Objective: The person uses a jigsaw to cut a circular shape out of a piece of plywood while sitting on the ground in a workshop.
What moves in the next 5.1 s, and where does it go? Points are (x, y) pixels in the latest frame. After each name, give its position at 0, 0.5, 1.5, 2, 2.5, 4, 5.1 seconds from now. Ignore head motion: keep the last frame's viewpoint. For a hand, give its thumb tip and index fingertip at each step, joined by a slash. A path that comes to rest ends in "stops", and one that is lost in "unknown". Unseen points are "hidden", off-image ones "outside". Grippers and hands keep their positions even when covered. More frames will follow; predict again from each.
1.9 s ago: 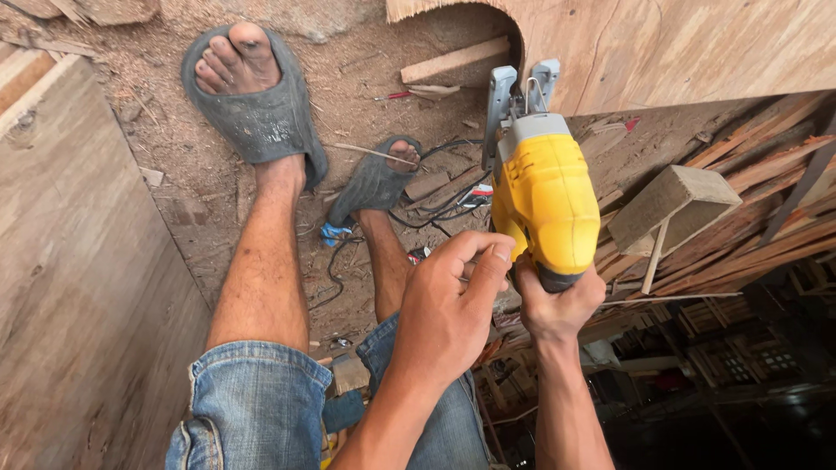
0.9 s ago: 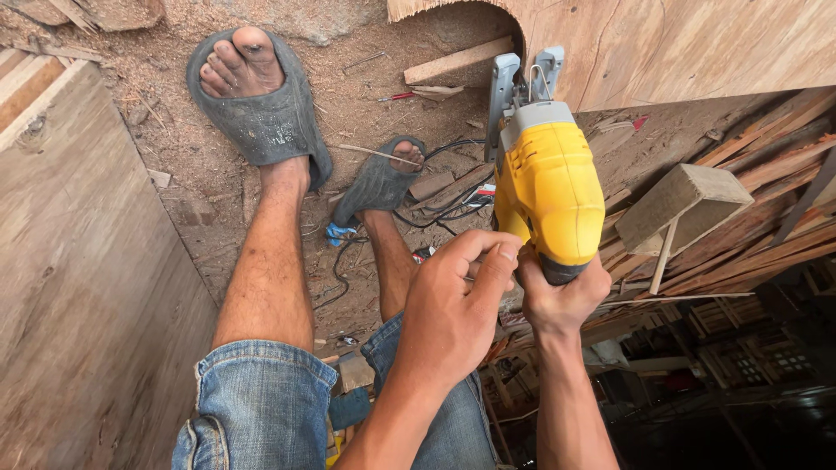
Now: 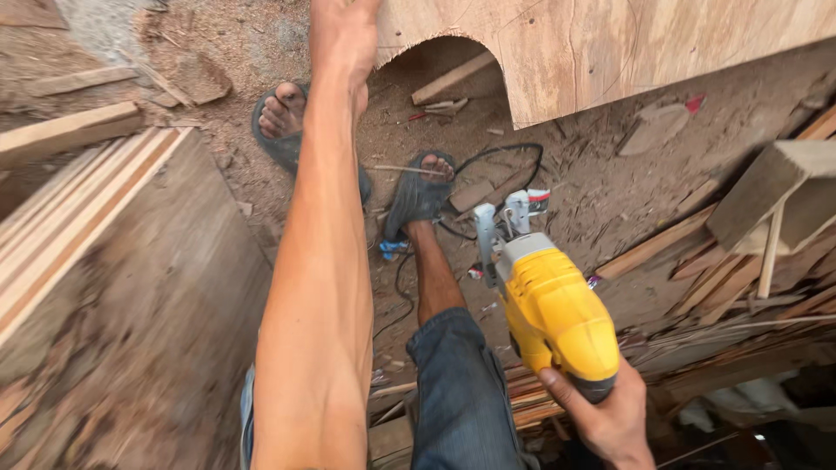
yellow jigsaw: (549, 295) (733, 416) (720, 349) (727, 333) (717, 347) (716, 331) (714, 322)
plywood sheet with drawn curves and a round notch: (575, 42) (786, 33) (707, 76) (689, 75) (698, 82) (680, 92) (678, 90)
left hand: outside (443, 18)/(433, 40) (445, 48)/(419, 70) (439, 50)/(413, 73) (441, 50)/(417, 71) (439, 46)/(402, 57) (435, 43)/(402, 44)
right hand: (548, 378)/(561, 349) outside outside/(750, 449) (736, 465)/(753, 432) outside/(746, 445) (725, 457)/(746, 428) (728, 451)/(749, 419)

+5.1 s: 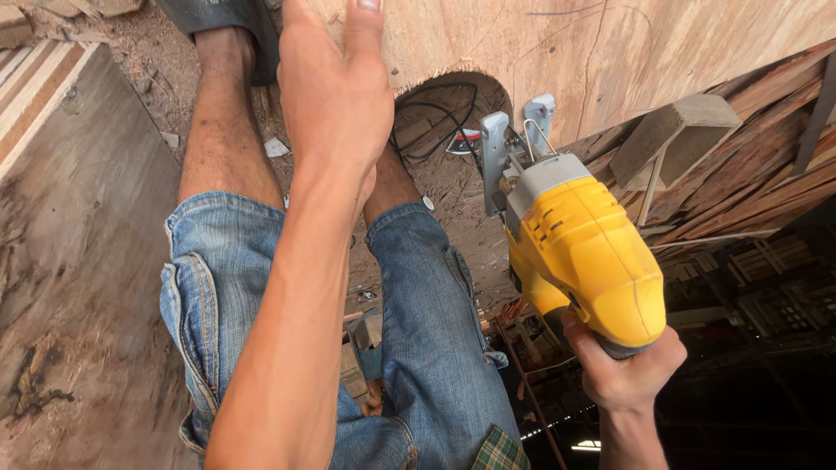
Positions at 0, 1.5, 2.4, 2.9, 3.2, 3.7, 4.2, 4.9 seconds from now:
yellow jigsaw: (576, 232) (577, 217) (576, 221) (575, 211) (577, 206) (574, 199) (573, 192) (574, 183)
plywood sheet with drawn curves and a round notch: (555, 52) (560, 32) (554, 36) (555, 28) (557, 26) (553, 16) (556, 6) outside
left hand: outside outside/(342, 22) outside/(341, 9) outside/(342, 12) outside/(340, 15) outside/(335, 5) stops
right hand: (574, 317)/(589, 296) (573, 305)/(590, 284) (571, 309)/(586, 286) (572, 301)/(589, 274) (571, 297)/(586, 270) (571, 289)/(587, 262) (571, 286)/(584, 259) (570, 278)/(582, 252)

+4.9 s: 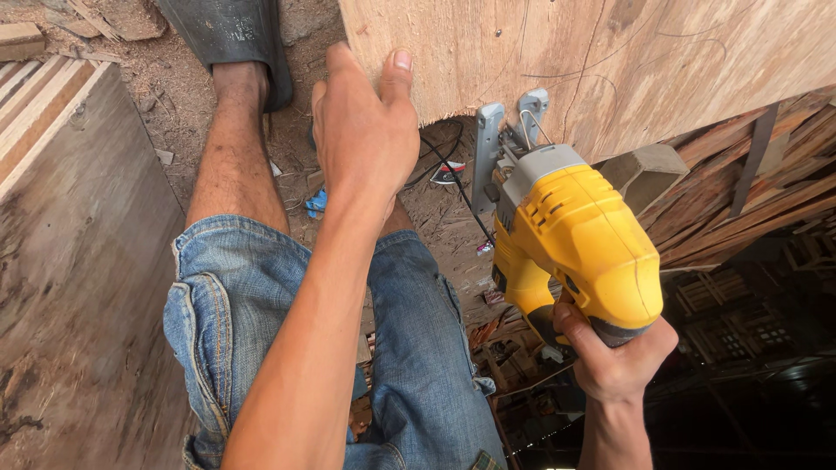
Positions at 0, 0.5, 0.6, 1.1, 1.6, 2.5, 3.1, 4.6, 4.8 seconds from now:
yellow jigsaw: (570, 225) (572, 219) (573, 224) (548, 298) (525, 304) (527, 301) (519, 297) (538, 263) (540, 262)
plywood sheet with drawn curves and a round notch: (564, 65) (564, 65) (570, 66) (569, 89) (538, 106) outside outside outside outside
left hand: (400, 57)/(363, 59) (400, 58)/(365, 58) (401, 57)/(368, 59) (402, 51)/(382, 38) (404, 37)/(379, 19) outside outside (455, 7)/(387, 28) (452, 8)/(385, 26)
right hand: (565, 308)/(576, 285) (568, 308)/(576, 283) (568, 314)/(576, 288) (552, 371)/(559, 352) (526, 372)/(534, 351) (522, 360)/(520, 352) (516, 362)/(514, 354) (564, 318)/(561, 297) (567, 316)/(565, 294)

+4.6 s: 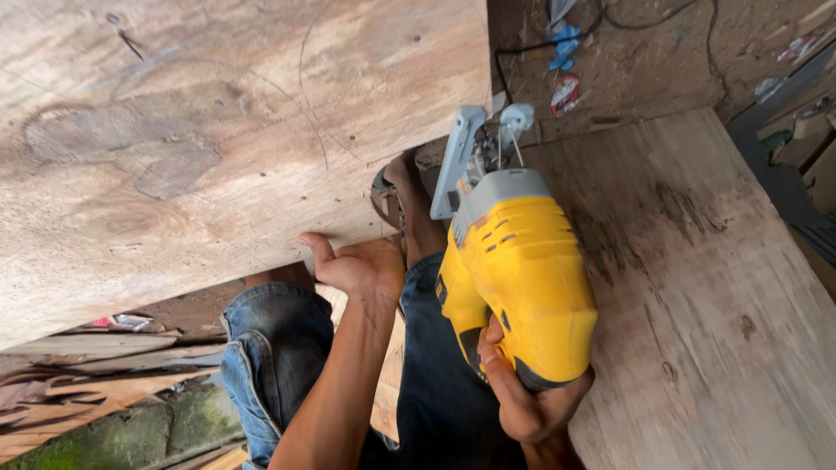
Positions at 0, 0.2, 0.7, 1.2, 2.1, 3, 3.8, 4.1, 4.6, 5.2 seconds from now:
yellow jigsaw: (512, 255) (512, 253) (502, 251) (501, 250) (504, 244) (507, 237) (515, 228) (519, 226) (522, 220) (527, 221)
plywood sheet with drawn curves and a round notch: (216, 144) (221, 144) (218, 140) (218, 139) (218, 139) (221, 133) stops
right hand: (501, 354)/(498, 328) (498, 355)/(498, 325) (483, 350)/(480, 329) (484, 351)/(482, 328) (488, 353)/(484, 322) (492, 349)/(494, 311) (501, 344)/(502, 301) (504, 345)/(511, 288) (509, 346)/(519, 286) (509, 346)/(532, 277)

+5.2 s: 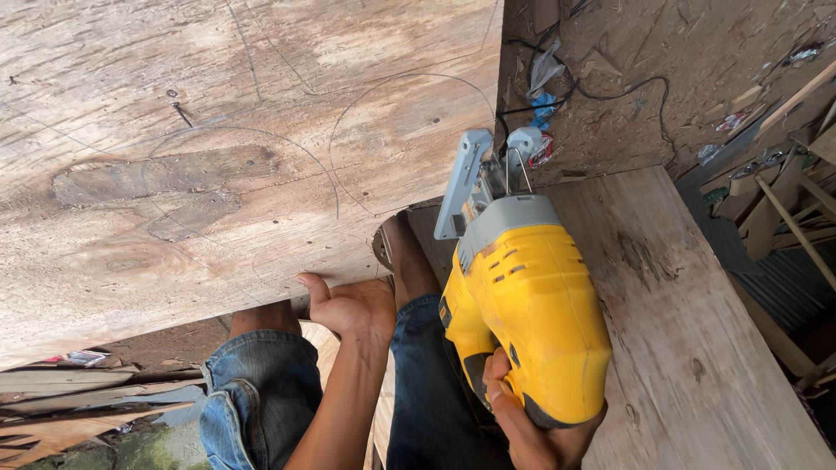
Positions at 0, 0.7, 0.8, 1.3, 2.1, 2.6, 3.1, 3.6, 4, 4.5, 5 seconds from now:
yellow jigsaw: (524, 281) (535, 264) (538, 262) (541, 257) (549, 252) (555, 248) (552, 246) (551, 242) (560, 240) (561, 244) (566, 230)
plywood sheet with drawn curves and a round notch: (232, 170) (239, 162) (242, 164) (246, 163) (251, 161) (257, 161) (261, 157) (267, 153) (275, 151) stops
right hand: (506, 398)/(528, 333) (521, 381)/(524, 341) (519, 379)/(525, 339) (527, 380)/(531, 336) (542, 378)/(540, 343) (551, 374)/(548, 341) (548, 372)/(547, 335) (553, 370)/(547, 336) (562, 369)/(558, 326) (567, 373)/(566, 325) (575, 364)/(574, 327)

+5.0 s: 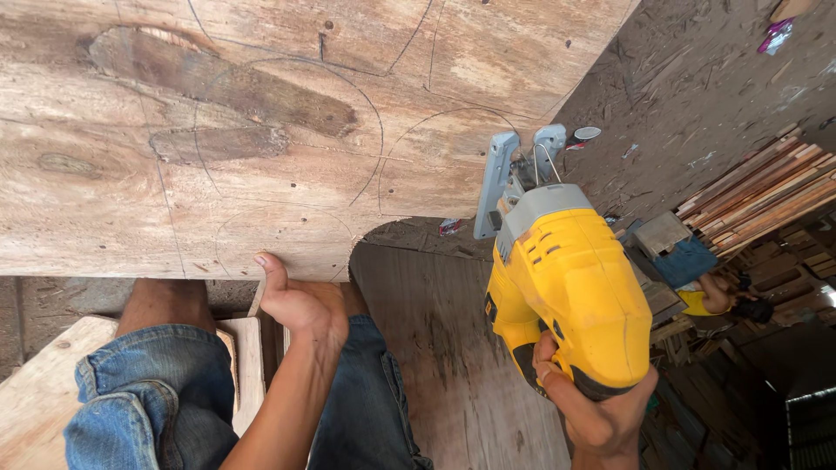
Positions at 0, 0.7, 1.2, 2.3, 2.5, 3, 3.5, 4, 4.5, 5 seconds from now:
yellow jigsaw: (564, 265) (567, 259) (563, 265) (568, 258) (571, 254) (571, 253) (579, 248) (570, 256) (582, 248) (580, 248)
plywood sheet with drawn curves and a round notch: (285, 125) (280, 119) (294, 142) (297, 143) (298, 141) (297, 141) (300, 142) (299, 143) (298, 150) (298, 150)
right hand: (551, 371)/(555, 341) (559, 369)/(558, 334) (564, 369)/(564, 319) (577, 360)/(573, 303) (579, 358)/(573, 311) (581, 353)/(573, 317) (588, 350)/(577, 324) (579, 361)/(570, 322) (598, 353)/(581, 324) (596, 354)/(582, 326)

